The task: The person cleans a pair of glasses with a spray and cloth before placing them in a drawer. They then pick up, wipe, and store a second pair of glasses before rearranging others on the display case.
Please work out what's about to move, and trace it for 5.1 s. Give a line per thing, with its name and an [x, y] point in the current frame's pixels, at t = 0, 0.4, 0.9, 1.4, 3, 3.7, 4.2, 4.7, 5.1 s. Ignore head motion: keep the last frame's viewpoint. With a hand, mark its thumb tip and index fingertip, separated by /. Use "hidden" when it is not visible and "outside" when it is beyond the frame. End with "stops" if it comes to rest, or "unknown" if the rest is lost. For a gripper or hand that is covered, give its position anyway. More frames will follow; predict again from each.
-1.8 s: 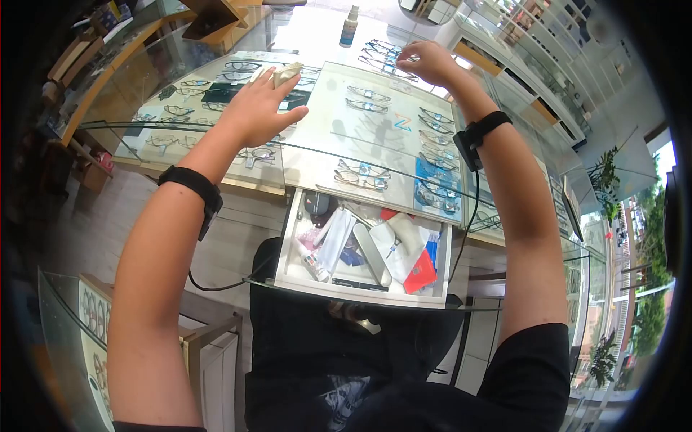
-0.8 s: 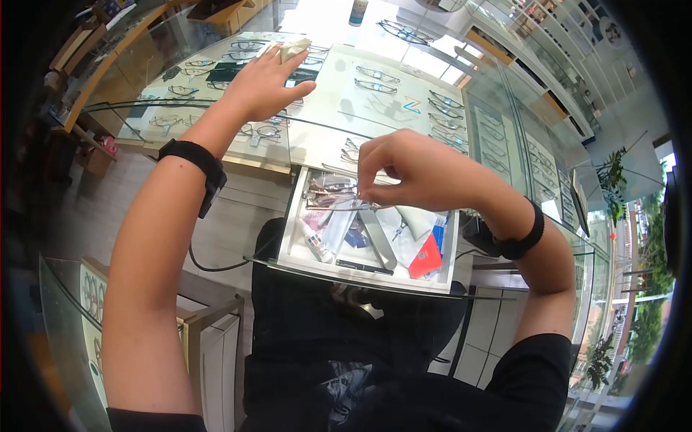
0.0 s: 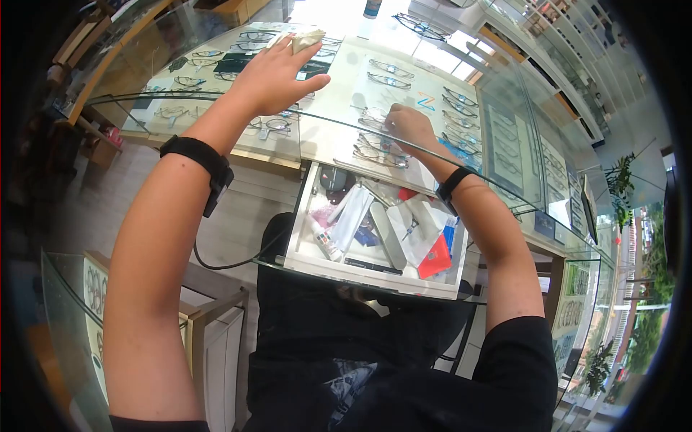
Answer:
right hand: [390, 124]/[390, 126] [390, 131]/[390, 131] [389, 128]/[392, 123] [361, 182]/[363, 176] [601, 206]/[603, 207] unknown

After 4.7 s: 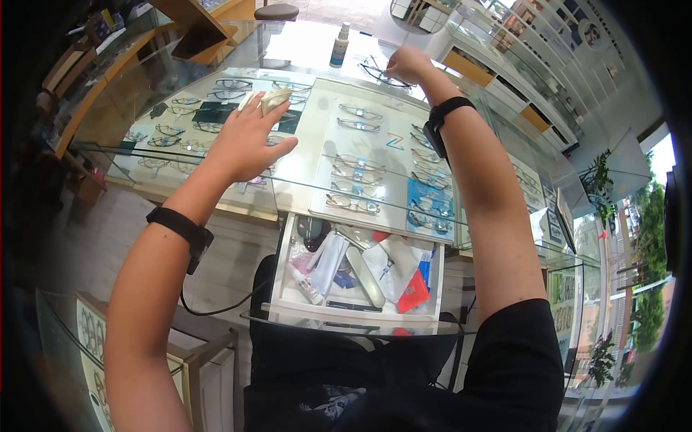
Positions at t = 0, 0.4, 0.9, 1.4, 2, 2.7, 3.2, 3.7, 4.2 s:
dark blue-framed glasses: [385, 75] [378, 91] [339, 245] [349, 168] [357, 144] [358, 139] [359, 145] stops
right hand: [387, 75]/[390, 71] [382, 91]/[383, 89] [375, 246]/[372, 245] [367, 186]/[366, 183] [364, 144]/[364, 145] [363, 148]/[362, 147] [366, 185]/[358, 173] [477, 275]/[472, 267] [466, 313]/[491, 279]

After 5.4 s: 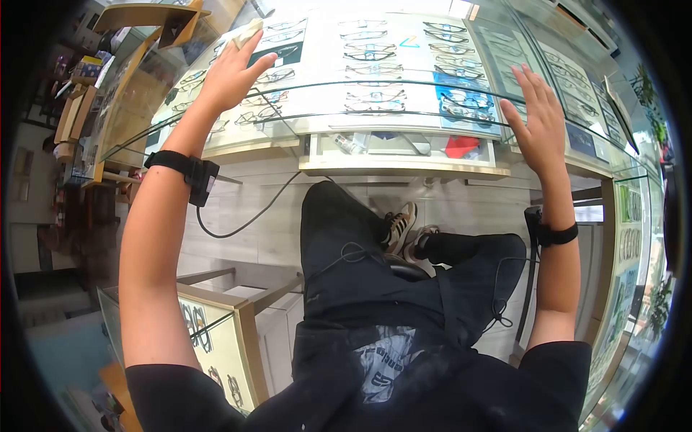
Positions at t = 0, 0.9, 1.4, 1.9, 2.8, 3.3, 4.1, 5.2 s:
pale yellow cleaning cloth: [248, 31] [199, 62] [199, 62] [180, 77] [229, 169] [252, 180] [259, 166] [158, 224]
drawer with pink cloths and supplies: [238, 149] [238, 149] [238, 149] [238, 149] [238, 149] [238, 149] [233, 160] [230, 190]
left hand: [271, 58]/[260, 30] [228, 81]/[214, 55] [225, 80]/[213, 54] [192, 78]/[175, 65] [229, 163]/[226, 158] [235, 178]/[243, 175] [243, 143]/[257, 151] [167, 232]/[151, 206]
right hand: [503, 102]/[517, 69] [496, 120]/[513, 67] [489, 111]/[501, 56] [487, 102]/[505, 55] [485, 94]/[505, 56] [486, 91]/[505, 55] stops

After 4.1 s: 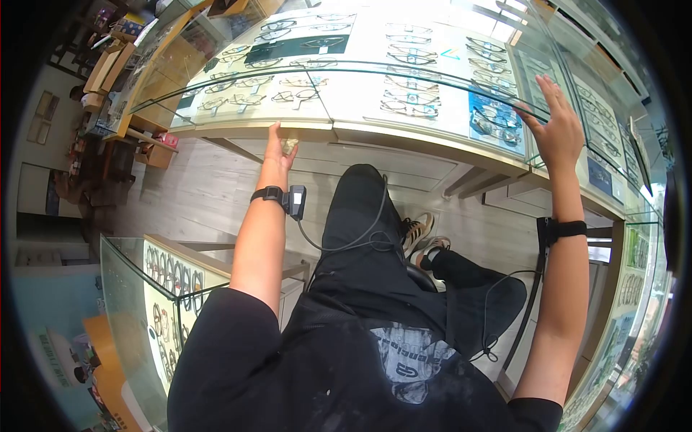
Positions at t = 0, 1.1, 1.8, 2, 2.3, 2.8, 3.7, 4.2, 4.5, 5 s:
pale yellow cleaning cloth: [288, 145] [176, 178] [203, 42] [204, 35] [221, 20] stops
black round glasses with tag: [296, 96] [296, 96] [296, 96] [296, 96] [296, 96] [296, 96] [286, 93] [261, 128] [266, 124] [408, 28]
drawer with pink cloths and supplies: [265, 132] [258, 160] stops
left hand: [276, 120]/[287, 130] [190, 178]/[181, 150] [238, 62]/[220, 36] [243, 55]/[222, 30] [255, 38]/[233, 17] [257, 36]/[237, 17] stops
right hand: [518, 108]/[540, 77] [520, 108]/[541, 77] [524, 108]/[544, 79] [523, 108]/[543, 78] [521, 108]/[543, 77] [345, 130]/[346, 121] [288, 94]/[297, 89] [270, 122]/[275, 125] [271, 116]/[279, 116] [416, 24]/[423, 25]

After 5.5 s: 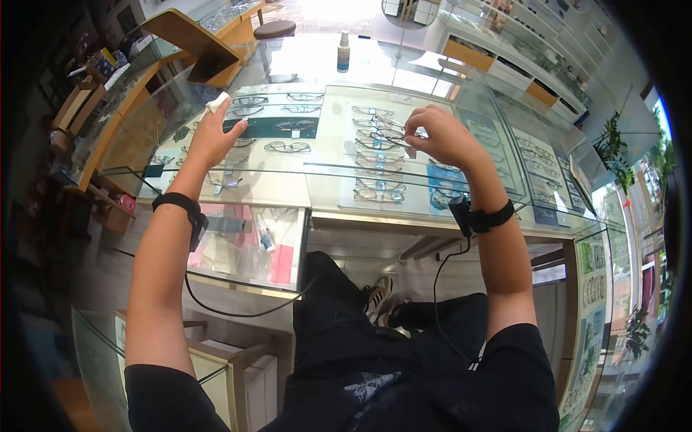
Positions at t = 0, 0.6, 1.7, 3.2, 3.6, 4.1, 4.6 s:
right hand: [411, 140]/[413, 138] [402, 143]/[406, 142] [283, 242]/[283, 231] [481, 149]/[488, 144] stops

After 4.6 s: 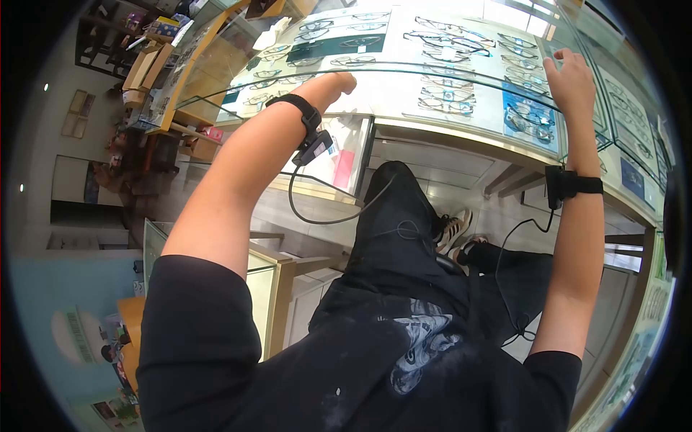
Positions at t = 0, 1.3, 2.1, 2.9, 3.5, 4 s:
thin metal-framed glasses: [360, 43] [360, 43] [365, 44] [347, 94] [337, 123] [372, 141]
left hand: [344, 90]/[339, 89] [347, 53]/[346, 48] [358, 56]/[359, 53] [352, 87]/[344, 86] [336, 124]/[331, 119] [350, 142]/[352, 134]

